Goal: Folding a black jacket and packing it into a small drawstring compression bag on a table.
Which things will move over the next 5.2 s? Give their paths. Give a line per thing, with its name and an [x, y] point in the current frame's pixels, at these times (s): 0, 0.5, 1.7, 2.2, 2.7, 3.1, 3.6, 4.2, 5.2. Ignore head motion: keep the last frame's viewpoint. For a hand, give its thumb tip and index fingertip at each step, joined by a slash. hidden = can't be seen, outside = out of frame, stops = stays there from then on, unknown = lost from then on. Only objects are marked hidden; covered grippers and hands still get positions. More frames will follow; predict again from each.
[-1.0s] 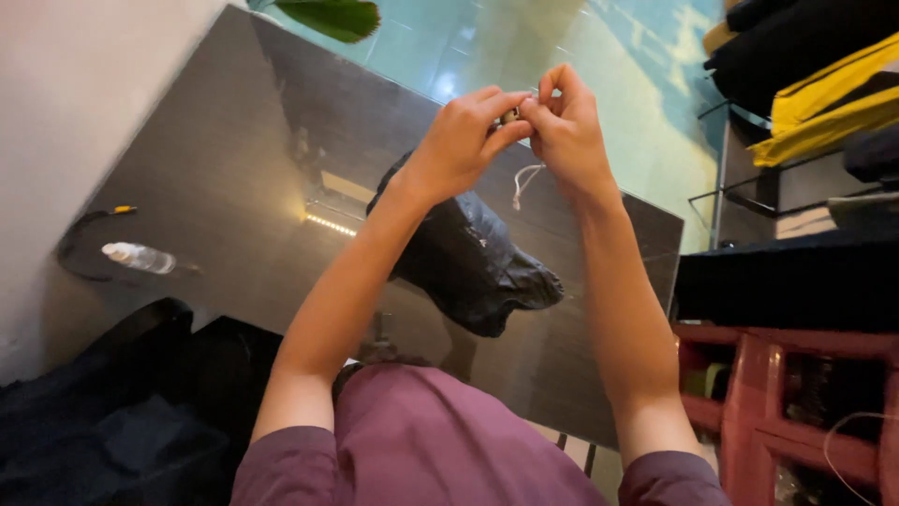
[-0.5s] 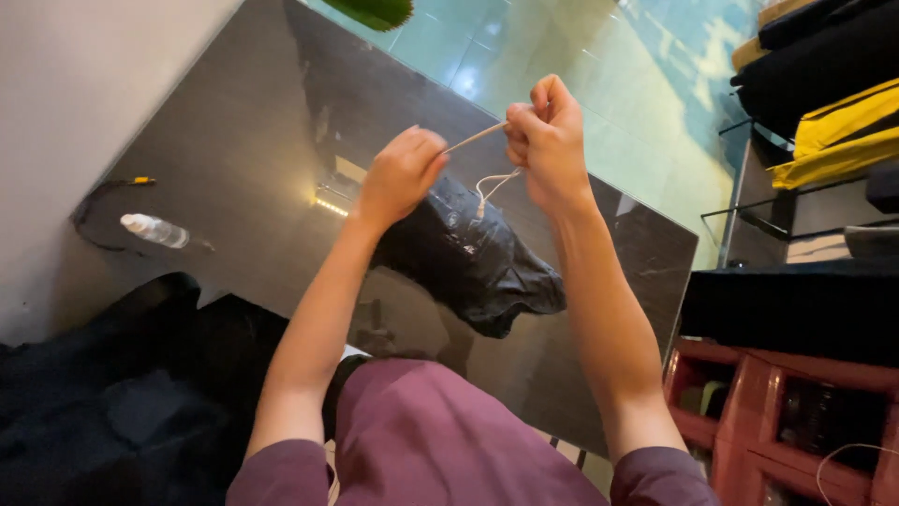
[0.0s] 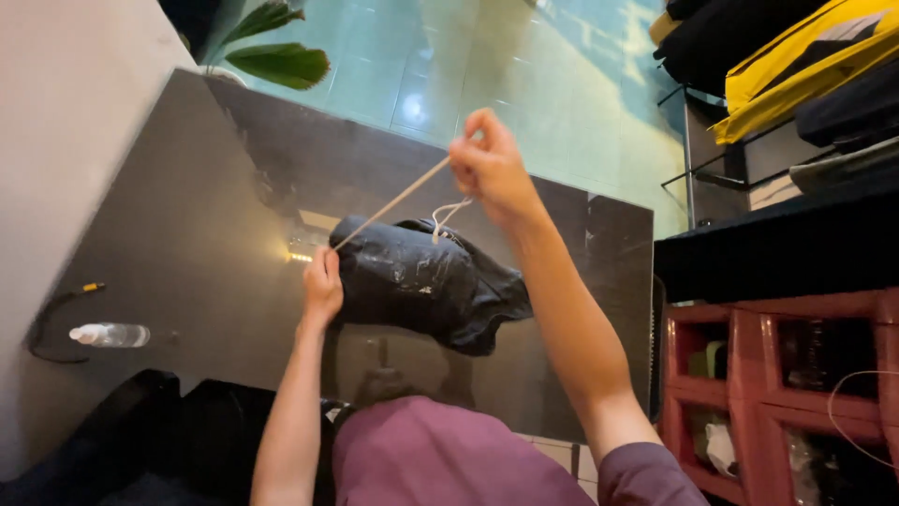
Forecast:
stuffed black drawstring bag: [399, 275] [395, 281] [465, 272] [468, 276] [464, 278] [455, 280] [445, 263] [459, 272] [433, 258]
left hand: [331, 252]/[336, 257] [326, 274]/[329, 276] [472, 224]/[457, 241] [483, 230]/[472, 235] [476, 219]/[462, 224] [457, 219]/[447, 215] [447, 228]/[442, 223] [458, 294]/[441, 243] [364, 242]/[373, 266]
right hand: [452, 146]/[469, 134] [462, 218]/[459, 183] [485, 226]/[478, 215] [480, 204]/[467, 207] [459, 200]/[472, 182] [440, 191]/[441, 200] [452, 176]/[446, 195] [468, 196]/[472, 189] [510, 226]/[507, 223]

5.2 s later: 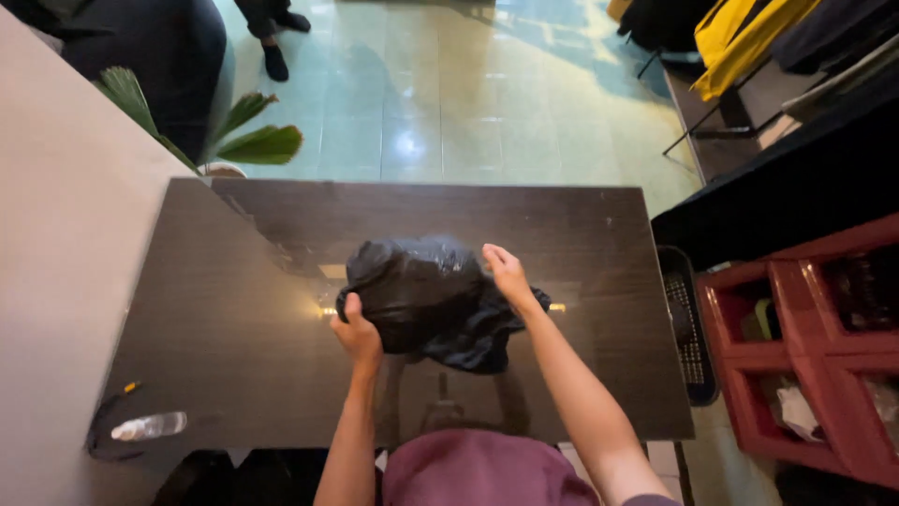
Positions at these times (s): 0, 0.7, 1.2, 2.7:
stuffed black drawstring bag: [419, 292] [539, 291] [560, 302] [555, 296]
left hand: [348, 294]/[363, 313] [460, 305]/[465, 298] [487, 289]/[471, 276] [509, 287]/[481, 282]
right hand: [485, 244]/[485, 241] [616, 257]/[613, 250] [605, 245]/[592, 236] [606, 271]/[606, 260]

